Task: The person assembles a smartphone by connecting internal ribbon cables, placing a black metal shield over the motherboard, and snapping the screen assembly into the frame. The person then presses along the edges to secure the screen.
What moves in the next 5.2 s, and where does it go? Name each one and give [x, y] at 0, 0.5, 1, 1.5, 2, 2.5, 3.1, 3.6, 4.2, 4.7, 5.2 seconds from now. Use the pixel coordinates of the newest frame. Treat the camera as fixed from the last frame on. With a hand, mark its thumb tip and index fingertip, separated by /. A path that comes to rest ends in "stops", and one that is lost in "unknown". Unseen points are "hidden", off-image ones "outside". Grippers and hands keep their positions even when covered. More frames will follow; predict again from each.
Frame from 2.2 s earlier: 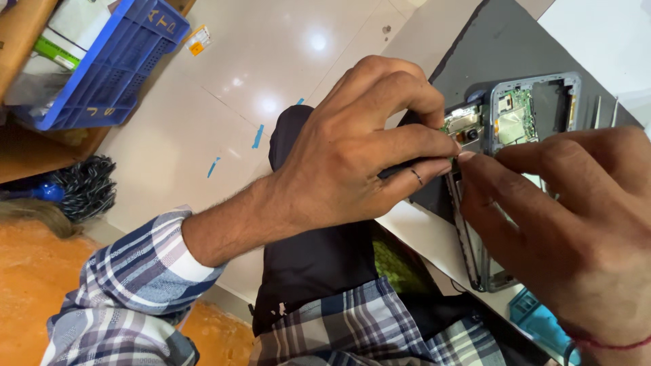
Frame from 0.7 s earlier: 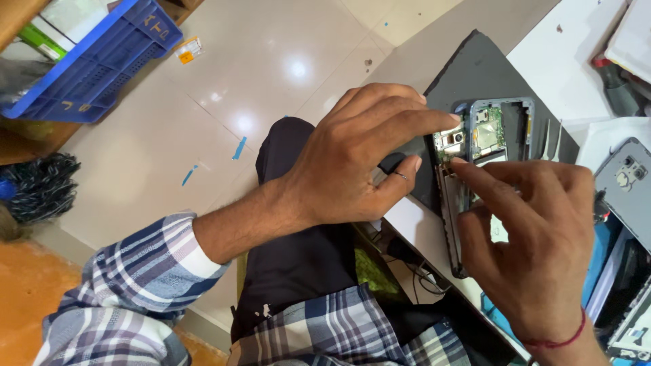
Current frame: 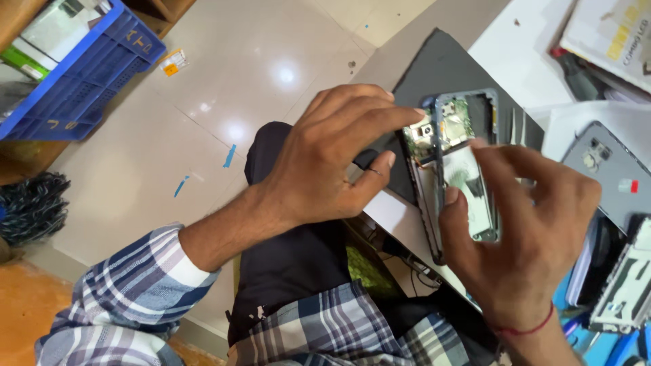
black motherboard shield: hidden [526, 268] [522, 259] [527, 287] [582, 291] [547, 265] [585, 270] [563, 180] [545, 129] [417, 99] [414, 97]
blue-grey phone frame: [468, 168] [468, 168] [468, 168] [468, 168] [468, 168] [468, 168] [468, 168] [468, 157] [455, 142] [449, 149] [446, 153]
left hand: [388, 156]/[414, 118] [426, 137]/[449, 98] [474, 138]/[491, 85] [486, 210]/[497, 185] [576, 302]/[573, 281] [535, 278]/[531, 265] [554, 281]/[551, 269] [439, 65]/[428, 42] [405, 58]/[403, 41] [380, 71]/[377, 55] [386, 79]/[383, 63]
right hand: [449, 191]/[471, 148] [493, 257]/[529, 233] [510, 278]/[545, 239] [524, 291]/[552, 277] [576, 303]/[598, 280] [552, 288]/[556, 265] [614, 288]/[600, 271] [565, 204]/[586, 152] [546, 154]/[570, 102] [434, 134]/[431, 69] [429, 132]/[433, 56]

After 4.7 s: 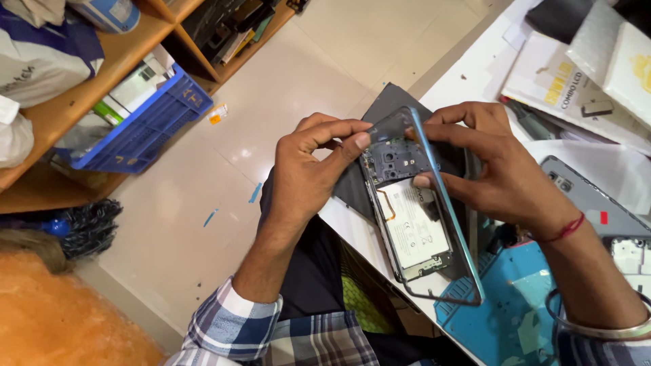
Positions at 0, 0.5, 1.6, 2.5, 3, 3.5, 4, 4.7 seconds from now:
black motherboard shield: [400, 163] [399, 161] [399, 165] [399, 171] [397, 170] [393, 173] [390, 181] [394, 179]
blue-grey phone frame: [422, 205] [405, 196] [402, 210] [417, 200] [403, 197] [402, 196] [395, 205] [395, 208]
left hand: [368, 140]/[368, 128] [374, 146]/[373, 133] [370, 150]/[370, 135] [375, 153]/[374, 138] [370, 155]/[370, 142] [373, 156]/[370, 143] [371, 169]/[367, 152] [390, 196]/[376, 159]
right hand: [417, 190]/[413, 139] [413, 188]/[414, 129] [442, 173]/[446, 142] [395, 199]/[396, 143] [394, 203]/[398, 146] [401, 184]/[391, 158] [404, 184]/[395, 162] [407, 182]/[398, 161]

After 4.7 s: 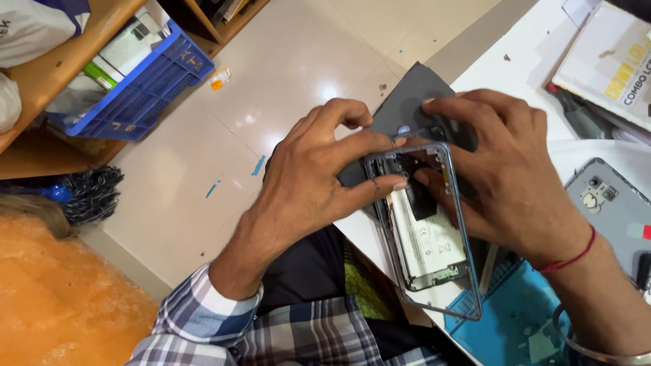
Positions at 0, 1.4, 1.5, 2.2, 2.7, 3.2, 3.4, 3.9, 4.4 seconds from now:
black motherboard shield: [409, 171] [406, 187] [407, 190] [412, 189] [407, 182] [414, 165] [414, 162] [414, 165] [418, 156]
blue-grey phone frame: [423, 232] [402, 224] [401, 222] [406, 221] [411, 236] [411, 218] [412, 215] [414, 217] [419, 215]
left hand: [404, 192]/[390, 148] [380, 231]/[382, 162] [386, 229]/[382, 159] [396, 234]/[388, 154] [398, 241]/[386, 154] [395, 181]/[388, 148] [393, 181]/[386, 154] [403, 192]/[386, 155] [388, 176]/[394, 147]
right hand: [424, 176]/[415, 151] [429, 205]/[407, 176] [433, 209]/[417, 178] [443, 213]/[436, 164] [441, 204]/[426, 150] [431, 161]/[434, 107] [435, 156]/[464, 57] [434, 153]/[457, 50] [430, 151]/[439, 97]

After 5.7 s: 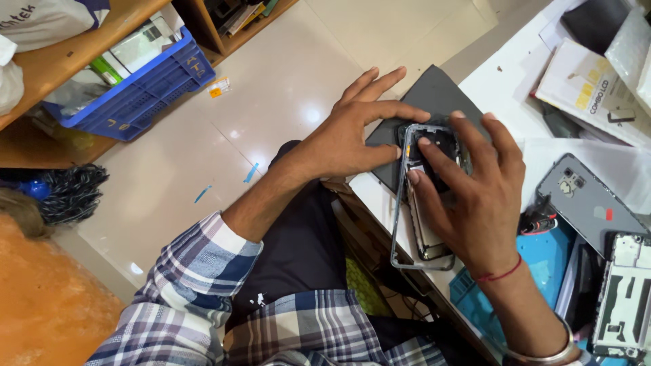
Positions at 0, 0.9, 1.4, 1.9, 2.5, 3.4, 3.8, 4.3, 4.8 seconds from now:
black motherboard shield: [437, 150] [445, 156] [442, 154] [438, 134] stops
blue-grey phone frame: [427, 198] [434, 202] [431, 195] [432, 195] [454, 176] [437, 177] stops
open phone with white battery: [432, 193] [432, 193] [432, 193] [432, 193] [432, 193] [432, 193] [432, 193] [444, 180] [443, 179]
left hand: [392, 155]/[423, 121] [409, 138]/[413, 124] [404, 132]/[412, 109] [403, 127]/[418, 108] [405, 122]/[418, 94] [399, 128]/[406, 80] [390, 126]/[410, 82] [415, 155]/[414, 81] [417, 155]/[418, 80]
right hand: [417, 175]/[423, 144] [424, 181]/[427, 152] [419, 183]/[425, 152] [440, 172]/[464, 129] [420, 225]/[527, 163] [395, 225]/[485, 165] [398, 228]/[496, 172] [400, 225]/[501, 179] [411, 250]/[500, 220]

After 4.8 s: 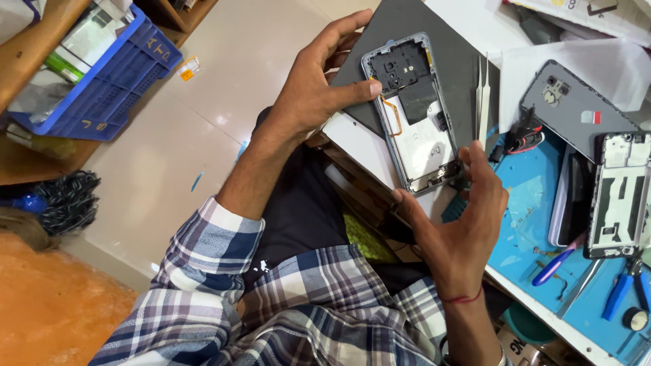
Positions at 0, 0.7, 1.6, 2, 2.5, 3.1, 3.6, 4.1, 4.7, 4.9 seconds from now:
black motherboard shield: [402, 70] [402, 70] [402, 70] [402, 70] [402, 70] [402, 70] [402, 70] [402, 70] [402, 70] [392, 82]
blue-grey phone frame: [412, 114] [414, 109] [422, 113] [420, 113] [425, 112] [427, 111] [437, 111] [417, 96] [402, 75] [403, 80]
open phone with white battery: [412, 114] [416, 109] [424, 113] [422, 113] [426, 112] [413, 120] stops
left hand: [383, 96]/[370, 18] [376, 98]/[401, 37] [369, 101]/[424, 33] [389, 79]/[422, 39] [395, 80]/[421, 13] [369, 93]/[400, 17] [373, 90]/[392, 45] [358, 46]/[373, 42] [314, 36]/[339, 38] [315, 37]/[340, 39]
right hand: [397, 197]/[477, 144] [404, 188]/[460, 145] [411, 189]/[468, 142] [412, 190]/[469, 145] [411, 188]/[478, 143] [412, 190]/[487, 150] [420, 188]/[492, 153] [403, 187]/[480, 156] [450, 78]/[410, 77] [422, 96]/[410, 73]

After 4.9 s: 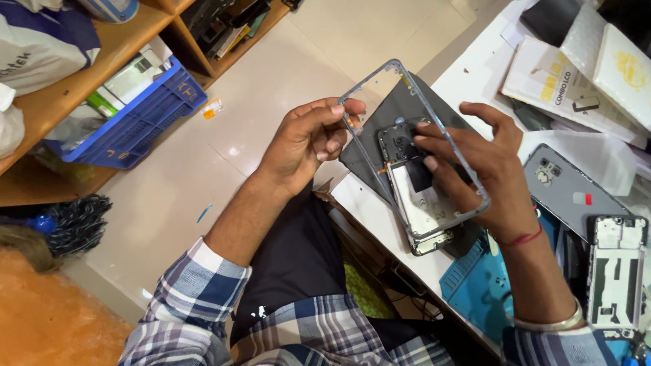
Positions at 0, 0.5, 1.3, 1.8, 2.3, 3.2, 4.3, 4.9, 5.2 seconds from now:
blue-grey phone frame: [413, 149] [418, 152] [412, 164] [418, 176] [424, 180] [427, 182] [427, 180] [426, 185] [431, 185]
left hand: [338, 108]/[360, 109] [343, 110]/[365, 111] [360, 119]/[376, 119] [375, 135]/[380, 106] [382, 145]/[391, 117] [386, 146]/[395, 121] [388, 144]/[418, 118] [410, 127]/[414, 117] [423, 133]/[427, 114]
right hand: [430, 166]/[420, 144] [435, 170]/[414, 150] [447, 227]/[482, 180] [407, 236]/[474, 194] [406, 237]/[498, 203] [412, 248]/[490, 200] [411, 249]/[467, 206] [409, 251]/[463, 205] [406, 254]/[463, 208]

